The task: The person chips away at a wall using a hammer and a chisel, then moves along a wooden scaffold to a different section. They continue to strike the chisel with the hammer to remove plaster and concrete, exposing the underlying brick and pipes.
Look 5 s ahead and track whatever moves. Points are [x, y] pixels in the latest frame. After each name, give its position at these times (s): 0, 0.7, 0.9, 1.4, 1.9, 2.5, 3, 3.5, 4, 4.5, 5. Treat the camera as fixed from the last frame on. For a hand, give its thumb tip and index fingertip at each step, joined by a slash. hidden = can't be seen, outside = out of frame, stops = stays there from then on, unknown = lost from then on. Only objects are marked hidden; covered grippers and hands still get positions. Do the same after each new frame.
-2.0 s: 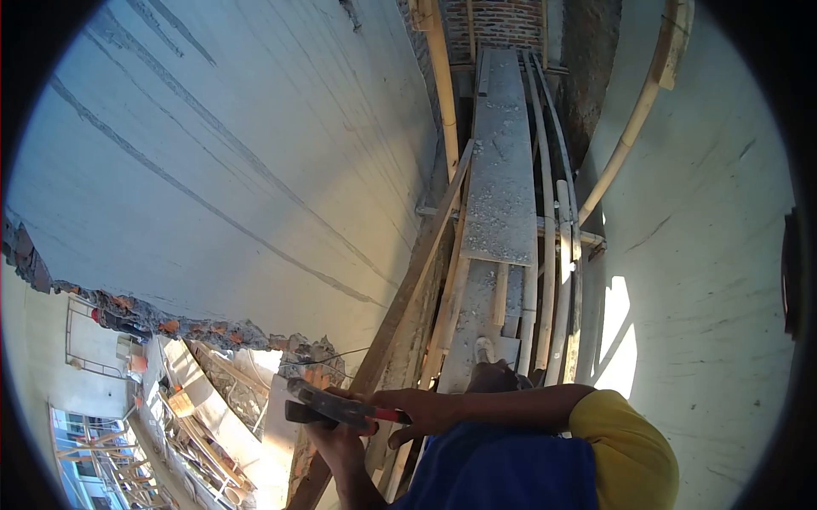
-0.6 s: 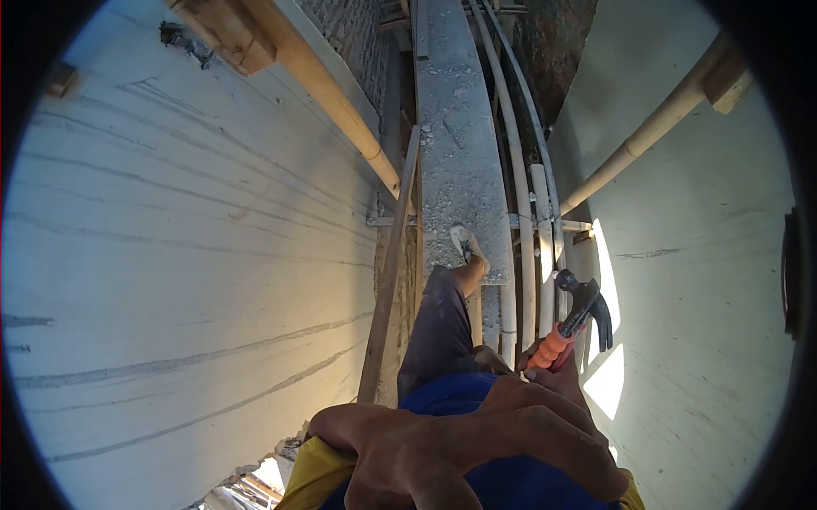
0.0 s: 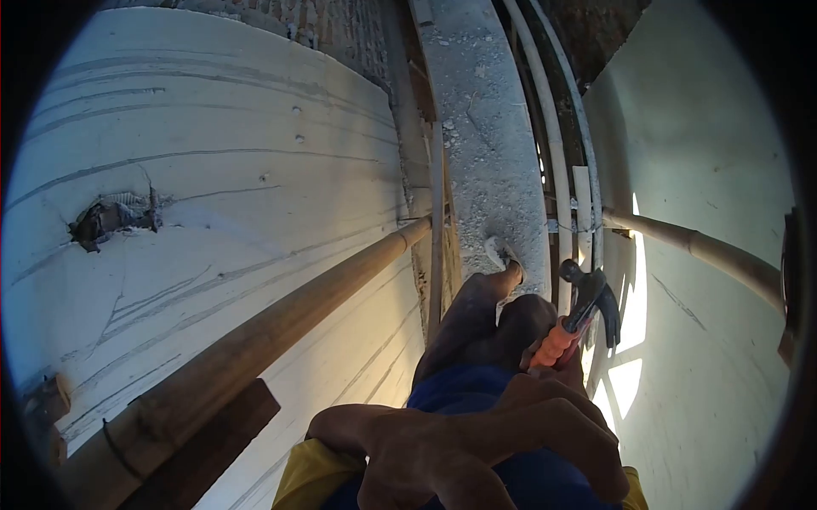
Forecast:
claw hammer with red handle: [581, 325] [538, 228] [486, 116] outside outside outside outside outside [345, 33] [343, 55] [343, 60]
chisel with orange grip: [555, 344] [514, 255] [466, 151] outside outside outside outside [342, 11] [341, 62] [335, 73] [331, 73]
left hand: outside [263, 354]/[271, 340] [349, 229]/[340, 213] [370, 261]/[344, 253] [357, 269]/[343, 259] outside outside [338, 13]/[343, 12] [325, 61]/[333, 68] [322, 75]/[330, 74] [321, 76]/[327, 72]
right hand: [534, 377]/[539, 345] [489, 314]/[487, 273] [452, 207]/[443, 177] outside outside outside outside outside [341, 35]/[343, 36] [340, 58]/[341, 56] [343, 63]/[340, 60]

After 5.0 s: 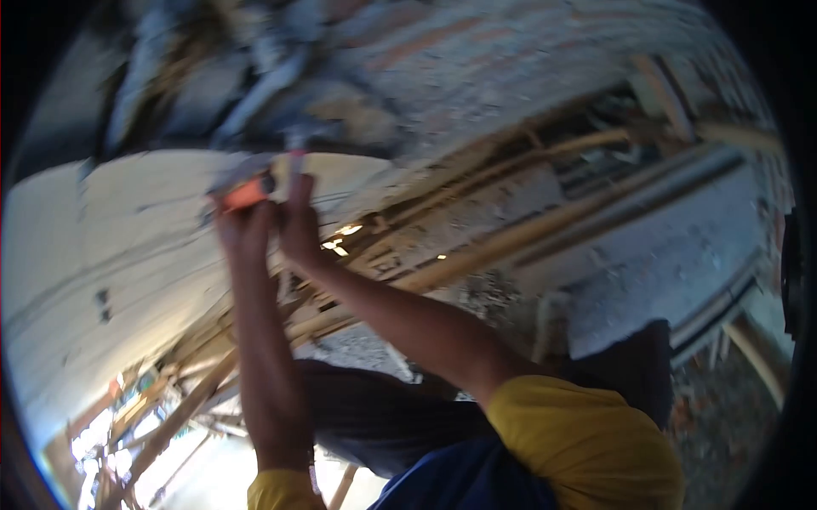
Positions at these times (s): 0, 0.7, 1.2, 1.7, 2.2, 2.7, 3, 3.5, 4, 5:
claw hammer with red handle: [296, 185] [296, 198] [295, 200] [306, 203] [306, 202] [331, 227] [349, 187] [357, 251] [392, 231] [469, 188]
chisel with orange grip: [239, 195] [244, 196] [244, 198] [244, 208] [259, 196] [277, 222] [273, 217] [288, 240] [288, 252] [322, 277]
large broken plaster slab: hidden hidden hidden hidden [332, 169] [332, 169] [332, 169] [295, 205] [301, 224] [346, 276]
left hand: [205, 195]/[241, 173] [204, 194]/[244, 173] [206, 194]/[240, 172] [213, 198]/[248, 179] [219, 191]/[252, 172] [252, 198]/[277, 193] [247, 196]/[266, 201] [276, 216]/[290, 209] [293, 235]/[285, 227] [327, 258]/[327, 259]
right hand: [278, 204]/[292, 178] [279, 211]/[279, 193] [285, 213]/[289, 200] [299, 213]/[303, 207] [300, 215]/[301, 203] [330, 243]/[332, 229] [330, 192]/[338, 183] [354, 267]/[354, 249] [374, 240]/[380, 237] [444, 178]/[459, 182]

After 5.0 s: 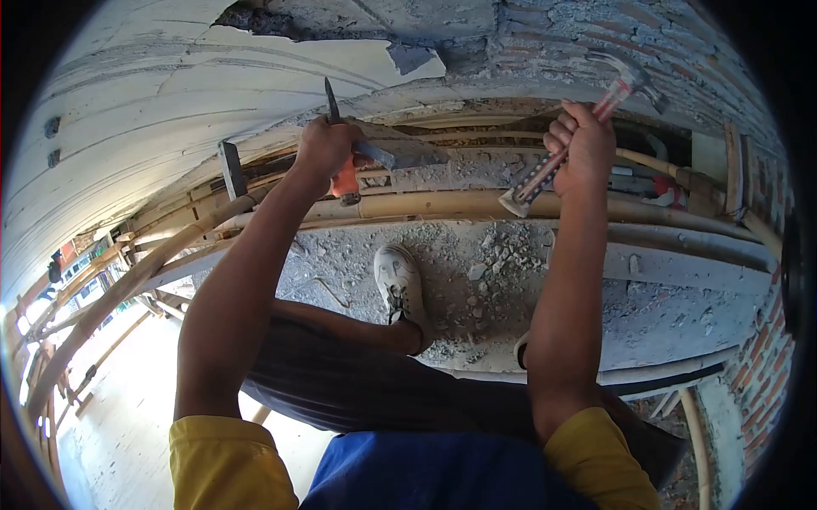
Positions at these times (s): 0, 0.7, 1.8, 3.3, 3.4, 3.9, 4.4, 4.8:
claw hammer with red handle: [587, 127] [594, 121] [544, 24] [324, 19] outside [354, 112] hidden outside
chisel with orange grip: [341, 153] [352, 125] [237, 63] [127, 91] [129, 89] [127, 38] [145, 38] [38, 212]
left hand: [359, 130]/[356, 134] [369, 94]/[361, 95] [205, 23]/[226, 30] unknown
right hand: [563, 101]/[580, 115] [574, 98]/[586, 109] outside/[513, 8] [272, 20]/[301, 16] outside [316, 120]/[337, 110] unknown

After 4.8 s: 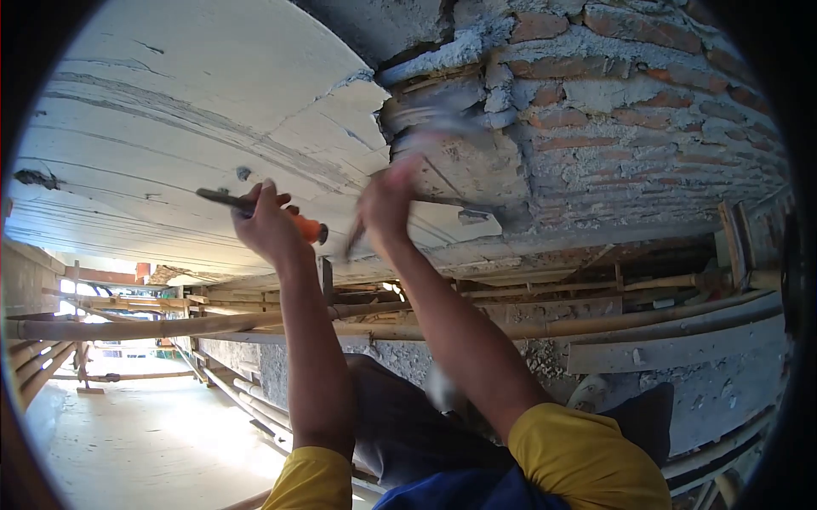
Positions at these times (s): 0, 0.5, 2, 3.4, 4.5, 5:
claw hammer with red handle: [402, 172] [383, 175] [376, 172] [577, 224] [563, 225] [545, 224]
chisel with orange grip: [281, 219] [276, 218] [252, 245] [388, 171] [376, 197] [324, 249]
small white plaster chunk: hidden hidden hidden [365, 136] [351, 150] [351, 219]
left hand: [272, 184]/[265, 185] [272, 187]/[266, 196] [238, 204]/[235, 219] [355, 151]/[383, 148] [340, 162]/[364, 172] [338, 210]/[338, 223]
right hand: [394, 158]/[403, 162] [361, 167]/[376, 174] [345, 175]/[361, 174] [560, 197]/[567, 206] [545, 199]/[554, 208] [529, 200]/[538, 209]

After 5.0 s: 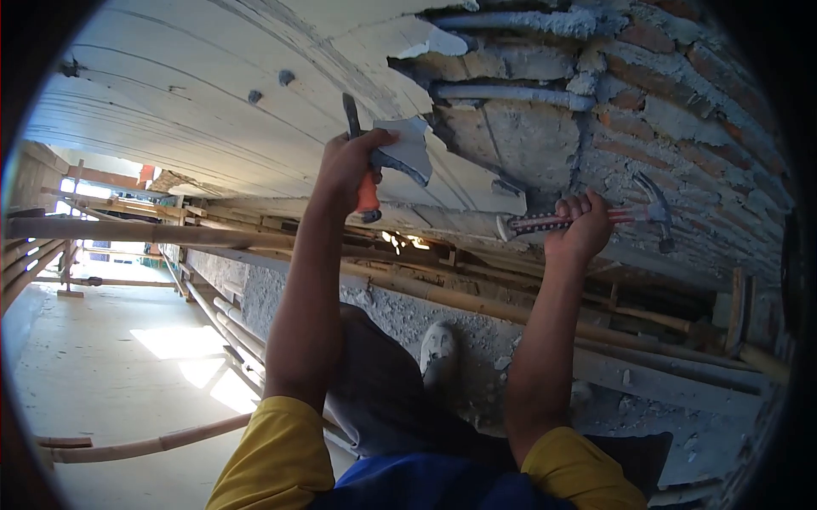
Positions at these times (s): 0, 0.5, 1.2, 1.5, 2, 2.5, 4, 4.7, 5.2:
claw hammer with red handle: [597, 218] [592, 225] [594, 232] [596, 231] [567, 175] [425, 134] [613, 194] [648, 224] [638, 213]
chisel with orange grip: [364, 172] [390, 204] [400, 202] [397, 186] [377, 167] [284, 162] [454, 119] [464, 135] [457, 128]
small white plaster chunk: [403, 148] [429, 207] hidden hidden hidden hidden hidden hidden hidden
left hand: [392, 134]/[387, 149] [423, 185]/[414, 186] [438, 180]/[419, 186] [433, 150]/[420, 163] [380, 128]/[379, 140] [274, 126]/[274, 134] [445, 86]/[458, 97] [455, 105]/[463, 114] [445, 98]/[456, 103]
right hand: [589, 189]/[595, 201] [594, 200]/[595, 210] [600, 205]/[601, 222] [600, 203]/[600, 219] [569, 153]/[567, 168] [404, 132]/[408, 140] [589, 173]/[606, 181] [627, 186]/[650, 197] [628, 192]/[627, 190]

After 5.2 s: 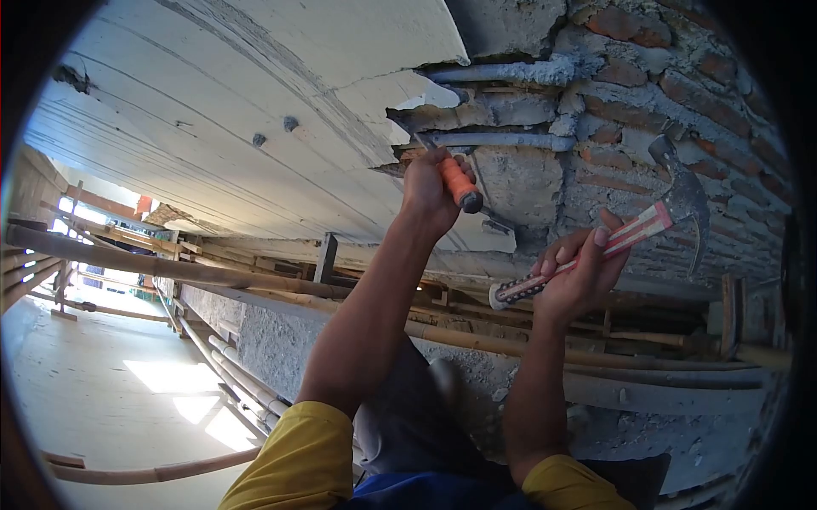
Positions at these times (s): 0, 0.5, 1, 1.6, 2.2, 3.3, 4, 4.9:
claw hammer with red handle: [613, 242] [622, 254] [617, 247] [508, 246] [551, 249] [586, 243] [566, 256] [515, 221]
chisel with orange grip: [451, 176] [428, 181] [457, 173] [427, 159] [448, 153] [450, 148] [448, 141] [454, 137]
left hand: [439, 148]/[449, 153] [417, 162]/[426, 157] [446, 153]/[454, 155] [420, 139]/[438, 144] [443, 140]/[458, 141] [439, 128]/[448, 132] [436, 123]/[445, 127] [438, 118]/[453, 118]
right hand: [602, 225]/[602, 223] [605, 228]/[611, 228] [597, 227]/[606, 225] [498, 245]/[496, 253] [539, 237]/[533, 241] [564, 228]/[563, 240] [546, 228]/[552, 239] [500, 220]/[508, 219]

